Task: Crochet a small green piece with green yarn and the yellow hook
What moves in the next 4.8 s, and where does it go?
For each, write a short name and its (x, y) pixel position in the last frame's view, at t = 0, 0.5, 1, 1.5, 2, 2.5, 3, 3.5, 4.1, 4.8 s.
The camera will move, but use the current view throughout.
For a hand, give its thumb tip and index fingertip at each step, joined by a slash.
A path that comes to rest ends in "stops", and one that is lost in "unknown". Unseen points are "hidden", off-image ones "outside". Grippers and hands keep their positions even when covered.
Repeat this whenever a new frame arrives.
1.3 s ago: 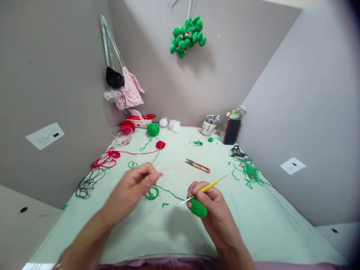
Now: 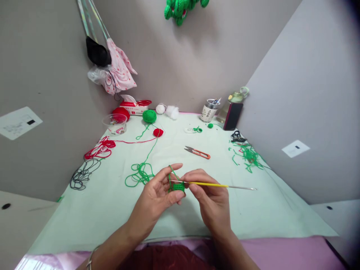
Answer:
yellow crochet hook: (214, 185) (213, 177) (205, 221) (209, 199) (221, 208) (217, 178) (208, 230) (198, 238) (220, 183) (214, 185)
small green crochet piece: (177, 188) (171, 188) (175, 193) (177, 193) (176, 191) (176, 190) (172, 187) (180, 193) stops
left hand: (187, 191)/(183, 166) (176, 186)/(176, 169) (178, 186)/(178, 169) (182, 185)/(180, 167) (179, 186)/(176, 166) (178, 184)/(172, 161) (174, 187)/(172, 164) (182, 188)/(179, 166) (185, 191)/(184, 168) (184, 192)/(181, 168)
right hand: (190, 182)/(184, 181) (196, 177)/(187, 182) (184, 195)/(176, 191) (185, 187)/(179, 186) (198, 193)/(188, 190) (202, 177)/(193, 183) (186, 199)/(176, 199) (184, 200)/(173, 197) (202, 182)/(194, 185) (196, 183)/(189, 183)

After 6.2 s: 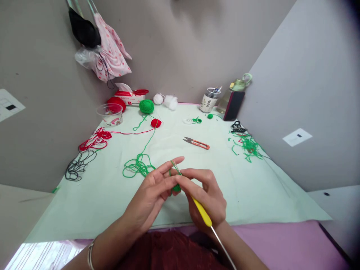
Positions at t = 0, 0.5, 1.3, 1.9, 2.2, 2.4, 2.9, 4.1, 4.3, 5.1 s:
yellow crochet hook: (202, 212) (228, 174) (226, 187) (218, 167) (194, 215) (229, 176) (231, 182) (218, 164) (220, 170) (227, 192)
small green crochet piece: (177, 186) (175, 178) (177, 182) (175, 180) (176, 179) (176, 178) (175, 176) (176, 183) (175, 182) (178, 184)
left hand: (182, 173)/(183, 157) (178, 170)/(178, 168) (181, 173)/(180, 167) (179, 174)/(174, 152) (184, 176)/(176, 153) (183, 174)/(182, 155) (185, 169)/(185, 156) (180, 179)/(181, 159) (178, 180)/(181, 160) (183, 177)/(184, 159)
right hand: (187, 181)/(178, 177) (204, 170)/(196, 172) (199, 178)/(189, 177) (202, 166)/(190, 171) (182, 186)/(172, 181) (202, 172)/(192, 174) (200, 174)/(191, 171) (203, 164)/(193, 171) (201, 170)/(190, 175) (200, 181)/(189, 179)

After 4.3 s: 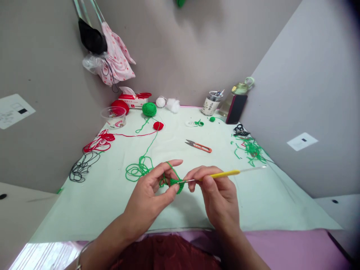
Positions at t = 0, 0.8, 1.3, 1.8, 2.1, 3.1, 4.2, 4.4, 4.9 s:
yellow crochet hook: (223, 175) (230, 197) (224, 175) (221, 184) (220, 176) (227, 176) (203, 221) (233, 187) (221, 172)
small green crochet piece: (178, 186) (181, 188) (182, 188) (187, 191) (183, 191) (180, 190) (181, 192) (176, 183) (182, 189)
left hand: (180, 184)/(183, 163) (185, 181)/(187, 163) (188, 183)/(187, 159) (187, 184)/(190, 165) (187, 189)/(186, 165) (184, 188)/(185, 166) (188, 179)/(188, 163) (184, 176)/(187, 165) (186, 187)/(186, 165)
right hand: (203, 174)/(193, 179) (202, 185)/(192, 183) (206, 173)/(198, 178) (200, 179)/(191, 179) (202, 175)/(193, 178) (208, 176)/(197, 181) (189, 187)/(179, 185) (202, 180)/(193, 179) (204, 172)/(194, 177)

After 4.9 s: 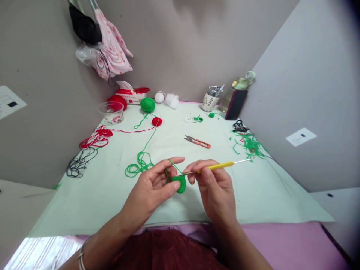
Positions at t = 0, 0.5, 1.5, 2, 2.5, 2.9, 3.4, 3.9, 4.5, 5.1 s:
yellow crochet hook: (219, 166) (227, 200) (229, 176) (218, 165) (219, 173) (215, 165) (218, 171) (216, 166) (226, 194) (227, 172)
small green crochet piece: (179, 184) (177, 181) (185, 185) (174, 190) (176, 186) (172, 188) (181, 186) (177, 184) (174, 179) (176, 182)
left hand: (183, 182)/(184, 160) (178, 180)/(184, 161) (186, 178)/(186, 159) (179, 182)/(191, 163) (181, 180)/(186, 156) (178, 181)/(188, 162) (184, 182)/(183, 159) (183, 183)/(181, 157) stops
right hand: (202, 166)/(192, 171) (197, 187)/(184, 187) (204, 174)/(193, 178) (206, 164)/(197, 173) (199, 172)/(189, 175) (204, 165)/(197, 173) (201, 171)/(191, 174) (203, 166)/(195, 172) (199, 183)/(186, 186) (207, 171)/(195, 177)

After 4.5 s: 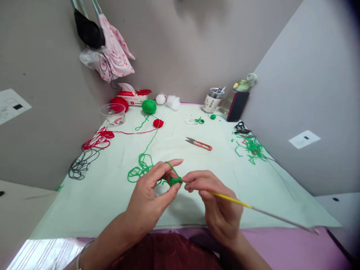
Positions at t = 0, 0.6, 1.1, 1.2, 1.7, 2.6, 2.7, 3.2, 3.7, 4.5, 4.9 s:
yellow crochet hook: (229, 199) (230, 176) (217, 221) (227, 204) (216, 212) (219, 169) (223, 172) (225, 203) (219, 225) (202, 233) (234, 188)
small green crochet piece: (176, 182) (178, 185) (185, 192) (185, 189) (183, 186) (180, 190) (179, 190) (176, 186) (183, 190) (188, 183) (182, 188)
left hand: (181, 182)/(184, 162) (183, 182)/(183, 162) (194, 183)/(191, 161) (189, 178)/(188, 159) (189, 178)/(185, 155) (183, 188)/(186, 164) (182, 189)/(187, 165) (175, 184)/(184, 166) (185, 178)/(183, 157) (188, 179)/(182, 156) (182, 181)/(188, 163)
right hand: (202, 186)/(189, 190) (209, 175)/(197, 180) (191, 189)/(185, 186) (200, 186)/(193, 182) (189, 186)/(181, 181) (207, 170)/(196, 177) (207, 175)/(195, 180) (197, 192)/(185, 192) (192, 195)/(185, 189) (189, 193)/(180, 187) (207, 180)/(198, 180)

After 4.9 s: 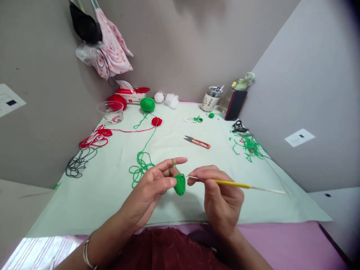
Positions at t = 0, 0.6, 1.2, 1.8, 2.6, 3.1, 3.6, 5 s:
yellow crochet hook: (231, 184) (220, 169) (221, 169) (218, 172) (220, 176) (222, 172) (218, 167) (223, 219)
left hand: (180, 177)/(186, 160) (188, 185)/(186, 157) (188, 188)/(185, 155) (189, 184)/(186, 159) (189, 185)/(182, 157) (183, 176)/(185, 161) (186, 186)/(186, 162) (184, 178)/(178, 158)
right hand: (204, 177)/(196, 176) (205, 168)/(197, 173) (207, 167)/(199, 173) (203, 173)/(196, 175) (196, 176)/(190, 176) (205, 172)/(196, 174) (204, 168)/(196, 174) (191, 191)/(181, 186)

